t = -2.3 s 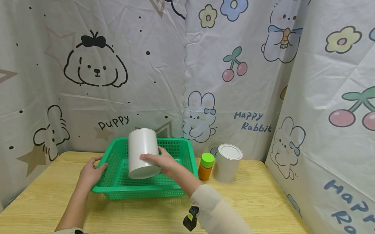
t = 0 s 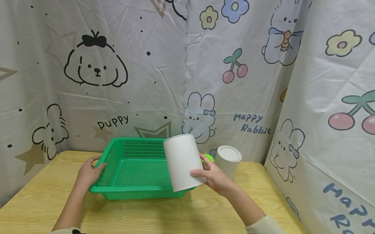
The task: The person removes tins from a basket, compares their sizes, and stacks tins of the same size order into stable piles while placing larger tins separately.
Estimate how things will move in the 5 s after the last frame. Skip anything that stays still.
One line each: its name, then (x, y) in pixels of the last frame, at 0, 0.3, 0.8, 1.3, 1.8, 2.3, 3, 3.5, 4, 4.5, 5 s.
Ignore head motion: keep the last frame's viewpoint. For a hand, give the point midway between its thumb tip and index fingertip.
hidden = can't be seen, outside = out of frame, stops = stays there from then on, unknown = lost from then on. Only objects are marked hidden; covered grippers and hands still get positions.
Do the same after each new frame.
large white tin: (185, 162) (194, 162) (210, 160) (223, 158) (235, 158) (250, 159) (262, 161) (265, 166) (266, 168) (261, 171) (257, 173)
right hand: (193, 160) (203, 159) (218, 158) (231, 159) (242, 160) (255, 160) (266, 163) (270, 168) (271, 170) (264, 173) (259, 175)

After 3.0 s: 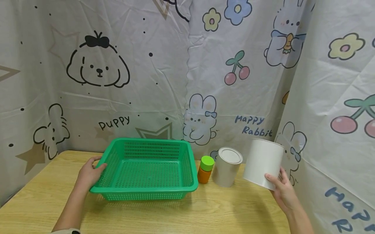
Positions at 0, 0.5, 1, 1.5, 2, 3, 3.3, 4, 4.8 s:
large white tin: (264, 164) (267, 168) (268, 171) (262, 174) (258, 176) (256, 180) (256, 178) (253, 172) (251, 170)
right hand: (268, 166) (271, 170) (272, 173) (266, 175) (260, 178) (258, 182) (258, 181) (254, 176) (252, 174)

